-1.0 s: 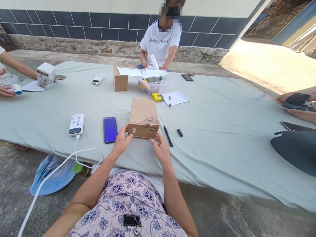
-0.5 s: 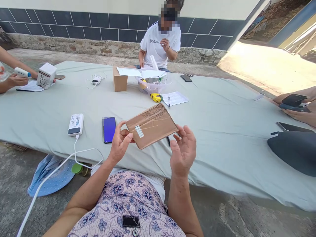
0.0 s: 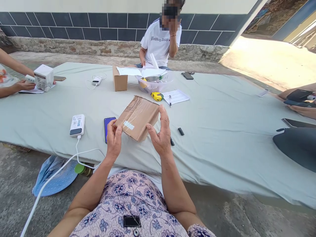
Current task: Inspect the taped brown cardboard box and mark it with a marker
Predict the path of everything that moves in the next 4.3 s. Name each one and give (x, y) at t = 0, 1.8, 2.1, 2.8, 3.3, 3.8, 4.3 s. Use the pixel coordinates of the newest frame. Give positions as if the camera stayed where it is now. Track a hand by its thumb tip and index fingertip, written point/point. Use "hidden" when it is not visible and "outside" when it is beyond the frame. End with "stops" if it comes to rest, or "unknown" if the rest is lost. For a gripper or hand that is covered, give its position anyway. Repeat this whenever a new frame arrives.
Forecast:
taped brown cardboard box with scribbles: (138, 118) (153, 131) (153, 131) (152, 131) (160, 140) (166, 146) (163, 141)
left hand: (120, 125)/(116, 121) (134, 137)/(138, 126) (135, 137)/(138, 126) (136, 141)/(140, 130) (141, 158)/(150, 144) (166, 187)/(158, 151) (154, 170)/(157, 148)

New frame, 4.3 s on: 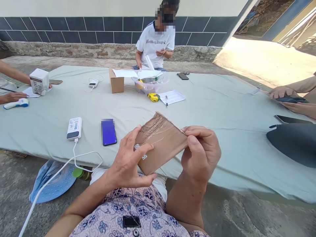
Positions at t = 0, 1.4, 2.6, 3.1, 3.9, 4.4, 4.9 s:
taped brown cardboard box with scribbles: (159, 142) (143, 130) (147, 128) (140, 128) (139, 126) (145, 129) (147, 127)
left hand: (151, 171)/(153, 148) (133, 139)/(128, 130) (131, 137)/(133, 130) (131, 135)/(122, 127) (116, 127)/(116, 128) (116, 125)/(121, 125) (116, 127)/(128, 130)
right hand: (187, 135)/(185, 135) (140, 154)/(157, 119) (157, 136)/(155, 122) (138, 138)/(137, 126) (157, 137)/(158, 126) (166, 136)/(168, 121) (168, 138)/(167, 124)

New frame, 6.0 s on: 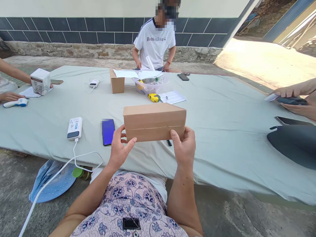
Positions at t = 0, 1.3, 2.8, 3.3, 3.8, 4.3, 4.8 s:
taped brown cardboard box with scribbles: (155, 123) (150, 126) (143, 133) (144, 134) (143, 133) (143, 131) (148, 136)
left hand: (134, 138)/(127, 125) (127, 133)/(123, 126) (130, 134)/(117, 127) (124, 130)/(117, 126) (134, 145)/(124, 133) (138, 147)/(128, 122) (131, 140)/(127, 123)
right hand: (172, 130)/(178, 125) (168, 129)/(175, 122) (163, 132)/(170, 122) (171, 133)/(168, 127) (168, 136)/(164, 129) (164, 135)/(163, 129) (181, 133)/(175, 126)

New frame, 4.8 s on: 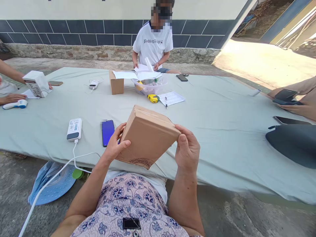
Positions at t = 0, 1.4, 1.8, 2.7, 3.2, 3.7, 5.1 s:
taped brown cardboard box with scribbles: (147, 136) (124, 123) (128, 123) (138, 129) (146, 146) (148, 152) (143, 128)
left hand: (130, 140)/(127, 124) (107, 124)/(117, 121) (109, 125)/(120, 122) (114, 126)/(130, 127) (124, 131)/(139, 135) (126, 132)/(136, 129) (117, 132)/(121, 125)
right hand: (179, 133)/(174, 127) (148, 141)/(147, 129) (151, 143)/(152, 131) (164, 163)/(159, 141) (173, 149)/(179, 122) (181, 134)/(176, 125) (179, 130)/(179, 129)

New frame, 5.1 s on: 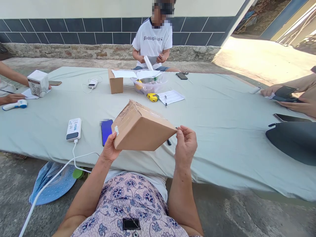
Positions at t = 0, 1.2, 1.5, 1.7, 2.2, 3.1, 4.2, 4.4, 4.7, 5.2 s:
taped brown cardboard box with scribbles: (142, 127) (146, 127) (147, 129) (148, 130) (147, 128) (149, 131) (140, 126) (136, 124) (140, 123) (142, 125)
left hand: (117, 131)/(121, 124) (140, 154)/(117, 120) (141, 154)/(120, 120) (142, 155)/(120, 120) (147, 154)/(118, 121) (143, 155)/(122, 119) (115, 125)/(119, 124) (113, 125)/(118, 125) (116, 126)/(120, 128) (123, 130)/(121, 127)
right hand: (179, 129)/(179, 128) (146, 142)/(176, 119) (170, 133)/(172, 126) (176, 132)/(174, 127) (147, 140)/(175, 118) (177, 130)/(172, 128) (160, 136)/(173, 118) (148, 147)/(165, 119) (156, 145)/(166, 119) (167, 132)/(165, 124)

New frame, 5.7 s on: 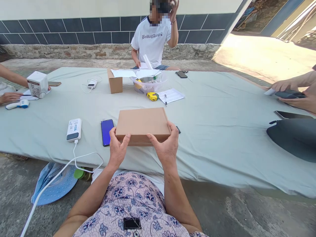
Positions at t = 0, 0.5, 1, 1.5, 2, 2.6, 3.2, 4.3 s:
left hand: (129, 133)/(118, 127) (126, 131)/(113, 126) (121, 129)/(119, 128) (132, 136)/(118, 124) (119, 130)/(121, 127) (129, 135)/(125, 129) (139, 134)/(144, 124) (130, 135)/(130, 123)
right hand: (147, 133)/(167, 122) (156, 131)/(158, 124) (163, 131)/(166, 123) (153, 136)/(157, 125) (164, 134)/(164, 122) (159, 136)/(154, 128) (156, 136)/(149, 129) (164, 134)/(163, 125)

